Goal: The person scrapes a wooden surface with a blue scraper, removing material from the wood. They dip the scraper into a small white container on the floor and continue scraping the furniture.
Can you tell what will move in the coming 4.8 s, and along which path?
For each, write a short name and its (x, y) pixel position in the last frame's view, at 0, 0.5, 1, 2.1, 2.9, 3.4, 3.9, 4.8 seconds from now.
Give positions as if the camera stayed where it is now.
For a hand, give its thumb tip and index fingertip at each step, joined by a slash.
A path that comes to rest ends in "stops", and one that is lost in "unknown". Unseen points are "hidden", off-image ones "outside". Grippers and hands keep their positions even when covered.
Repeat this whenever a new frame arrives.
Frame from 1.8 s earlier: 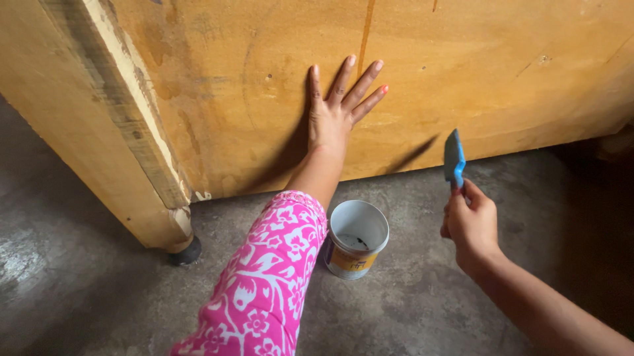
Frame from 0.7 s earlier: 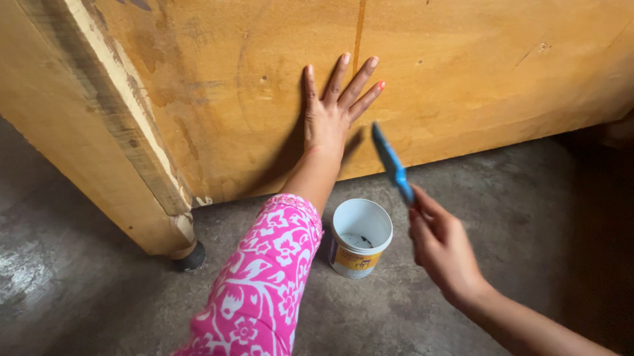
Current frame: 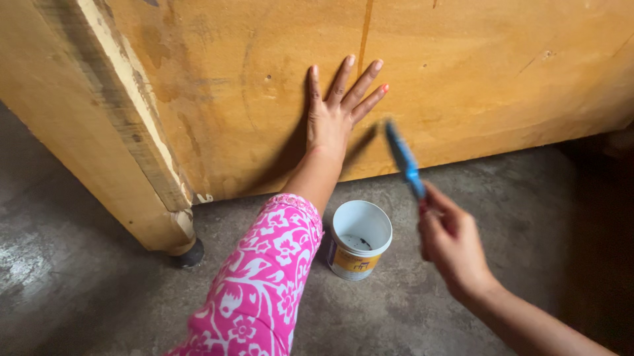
blue brush-like scraper with a red-tipped handle: (410, 171) (400, 174) (479, 130) (485, 144) (490, 139) (406, 168) (523, 142) (475, 148)
right hand: (421, 211)/(415, 186) (413, 213)/(409, 189) (470, 159)/(470, 142) (489, 182)/(482, 170) (523, 175)/(509, 159) (423, 205)/(414, 183) (521, 172)/(509, 160) (486, 185)/(475, 165)

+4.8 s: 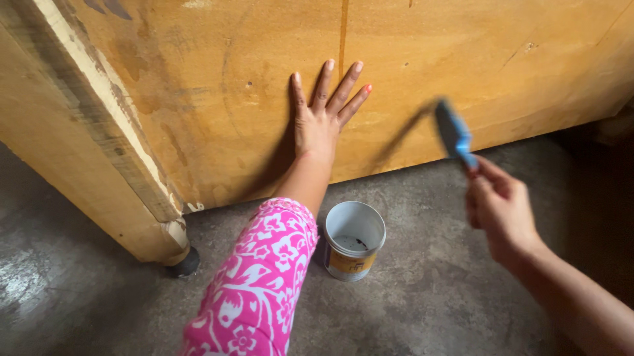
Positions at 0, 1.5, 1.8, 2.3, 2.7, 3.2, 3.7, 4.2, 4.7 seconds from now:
blue brush-like scraper with a red-tipped handle: (461, 144) (425, 163) (410, 163) (427, 159) (430, 162) (454, 146) (427, 167) (410, 178) (498, 137)
right hand: (473, 181)/(462, 161) (435, 191)/(429, 179) (431, 202)/(423, 188) (434, 191)/(429, 180) (468, 193)/(458, 180) (450, 172)/(448, 161) (457, 199)/(446, 184) (423, 210)/(420, 192) (512, 169)/(502, 159)

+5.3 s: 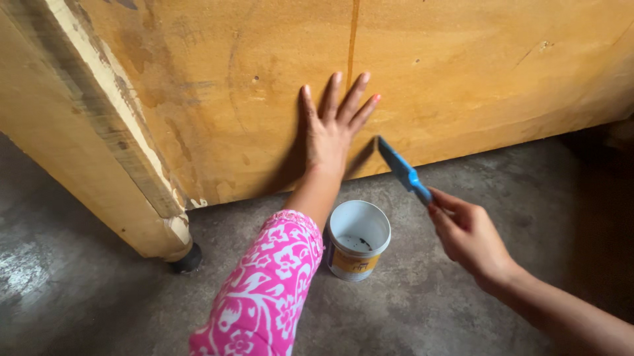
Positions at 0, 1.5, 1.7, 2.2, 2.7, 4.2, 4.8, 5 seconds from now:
blue brush-like scraper with a red-tipped handle: (410, 178) (415, 179) (515, 138) (441, 155) (531, 119) (454, 147) (546, 117) (455, 142)
left hand: (332, 128)/(380, 94) (331, 111)/(396, 78) (332, 110)/(398, 77) (357, 108)/(407, 73) stops
right hand: (435, 209)/(425, 191) (449, 213)/(440, 196) (513, 169)/(504, 163) (449, 188)/(440, 177) (573, 146)/(555, 141) (468, 179)/(461, 162) (549, 139)/(546, 127) (459, 176)/(450, 163)

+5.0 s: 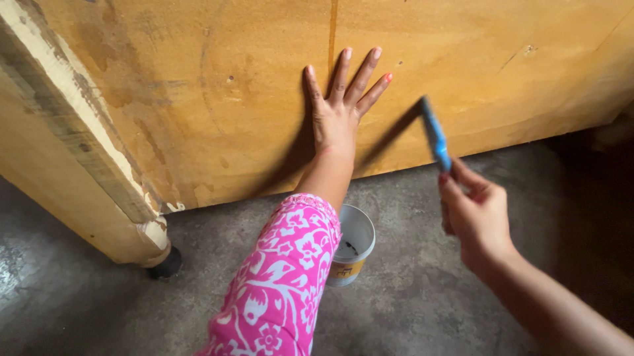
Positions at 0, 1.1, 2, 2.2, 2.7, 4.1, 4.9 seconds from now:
blue brush-like scraper with a red-tipped handle: (439, 145) (411, 170) (419, 165) (478, 148) (430, 165) (473, 155) (474, 149)
right hand: (443, 181)/(434, 167) (444, 205)/(430, 183) (453, 201)/(440, 180) (508, 186)/(494, 167) (441, 199)/(437, 177) (481, 184)/(473, 173) (500, 177)/(487, 165)

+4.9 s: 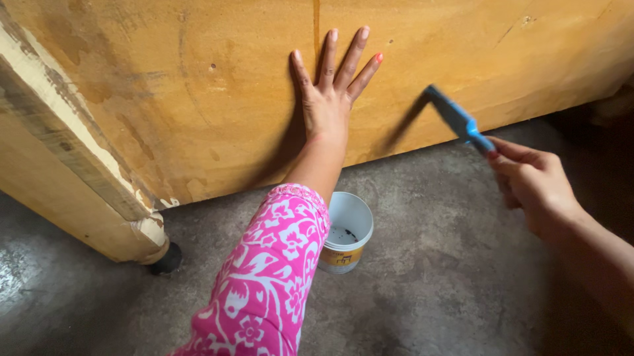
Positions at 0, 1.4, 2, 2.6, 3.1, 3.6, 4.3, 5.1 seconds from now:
blue brush-like scraper with a red-tipped handle: (469, 130) (397, 166) (480, 124) (477, 125) (396, 98) (401, 98) (368, 114) (354, 86)
left hand: (330, 93)/(382, 51) (328, 94)/(380, 52) (327, 93)/(381, 50) (333, 99)/(381, 52) (401, 107)/(396, 127) (396, 114)/(392, 109) (356, 136)/(359, 133) (352, 124)/(339, 108)
right hand: (495, 157)/(482, 146) (433, 193)/(422, 172) (481, 150)/(472, 143) (473, 153)/(466, 154) (392, 146)/(382, 153) (429, 82)/(455, 45) (407, 90)/(435, 35) (359, 116)/(386, 45)

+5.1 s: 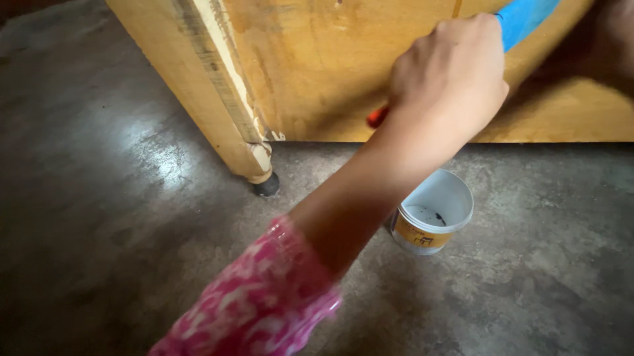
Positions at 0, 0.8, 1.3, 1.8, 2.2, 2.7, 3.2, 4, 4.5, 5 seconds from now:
blue brush-like scraper with a red-tipped handle: (505, 30) (355, 28) (355, 51) (365, 54) (442, 69) (346, 67) (523, 78) (444, 64) (283, 92) (433, 77)
left hand: (486, 81)/(475, 59) (348, 69)/(344, 52) (340, 85)/(337, 69) (345, 89)/(343, 80) (430, 87)/(423, 82) (392, 95)/(321, 77) (551, 110)/(490, 90) (452, 79)/(458, 89) (304, 95)/(310, 90) (440, 84)/(444, 93)
right hand: (511, 80)/outside (494, 88)/outside (504, 98)/outside (502, 99)/outside (479, 107)/(560, 3) (488, 100)/(564, 6) (485, 91)/(540, 24) (482, 88)/(534, 33) (453, 92)/(478, 47) (441, 95)/(478, 44)

